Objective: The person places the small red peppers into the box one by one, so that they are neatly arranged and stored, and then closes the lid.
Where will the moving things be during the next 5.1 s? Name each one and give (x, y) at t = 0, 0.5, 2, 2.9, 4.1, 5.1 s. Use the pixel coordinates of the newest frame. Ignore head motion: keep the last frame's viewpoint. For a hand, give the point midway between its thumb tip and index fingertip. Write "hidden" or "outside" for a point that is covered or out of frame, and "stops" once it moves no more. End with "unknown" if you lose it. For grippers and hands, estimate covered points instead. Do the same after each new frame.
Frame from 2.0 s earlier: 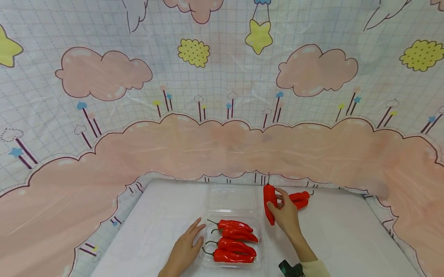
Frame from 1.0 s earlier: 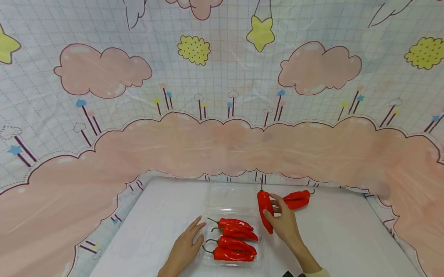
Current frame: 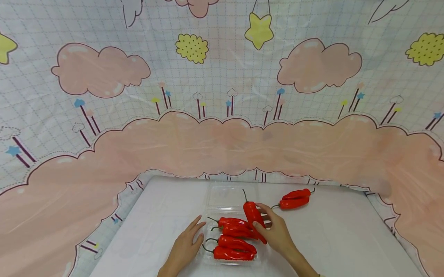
large red pepper: (255, 220) (248, 226) (237, 236) (235, 242) stops
right hand: (250, 213) (242, 220) (233, 238) (230, 243) (242, 230) (267, 211)

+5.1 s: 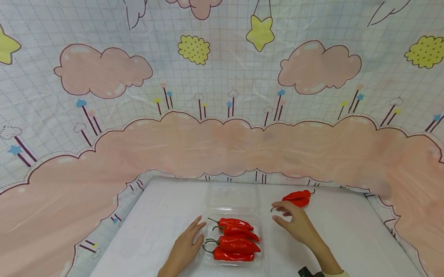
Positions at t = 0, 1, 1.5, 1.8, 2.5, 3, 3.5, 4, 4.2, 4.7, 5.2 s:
red pepper: (298, 202) (298, 202) (298, 202) (291, 204) (292, 204) (290, 206) stops
right hand: (267, 211) (283, 203) (285, 201) (285, 201) (285, 204) (284, 206) stops

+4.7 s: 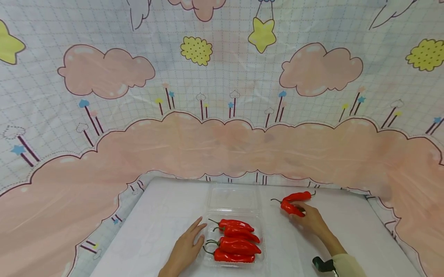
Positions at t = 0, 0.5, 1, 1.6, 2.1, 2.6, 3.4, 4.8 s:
red pepper: (292, 209) (291, 209) (288, 209) (282, 212) (276, 217) (268, 220) (254, 223) (239, 221)
right hand: (286, 211) (286, 210) (281, 209) (275, 212) (269, 216) (261, 220) (246, 223) (234, 222)

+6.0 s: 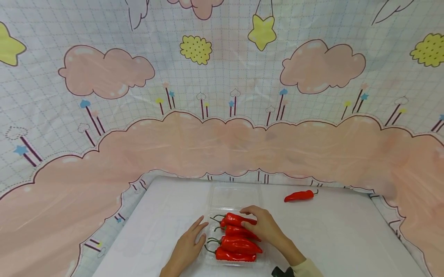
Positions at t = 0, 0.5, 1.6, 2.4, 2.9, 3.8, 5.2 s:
right hand: (236, 218) (243, 215) (269, 205) (285, 198) (294, 197) (304, 194) (302, 193)

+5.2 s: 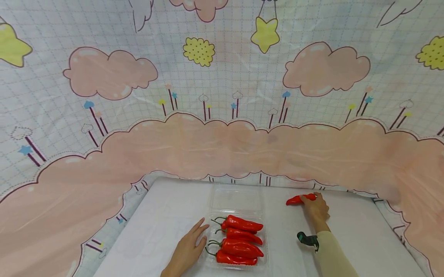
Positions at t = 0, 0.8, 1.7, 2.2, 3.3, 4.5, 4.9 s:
slender red pepper: (302, 199) (305, 200) (309, 200) (309, 199) (306, 200) (294, 208) (288, 210)
right hand: (304, 196) (308, 197) (311, 194) (311, 192) (306, 193) (293, 200) (286, 203)

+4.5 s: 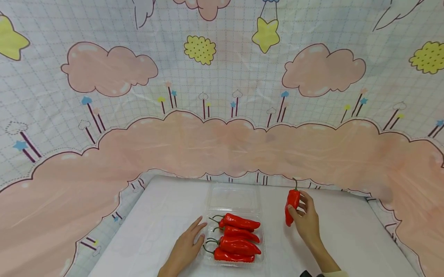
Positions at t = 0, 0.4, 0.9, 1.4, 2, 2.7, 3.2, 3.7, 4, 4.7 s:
slender red pepper: (292, 205) (286, 208) (279, 212) (270, 215) (259, 218) (250, 220) (245, 221) (240, 225) (238, 227) (237, 231)
right hand: (290, 198) (283, 201) (274, 205) (264, 208) (252, 213) (244, 216) (240, 218) (236, 224) (234, 227) (232, 232)

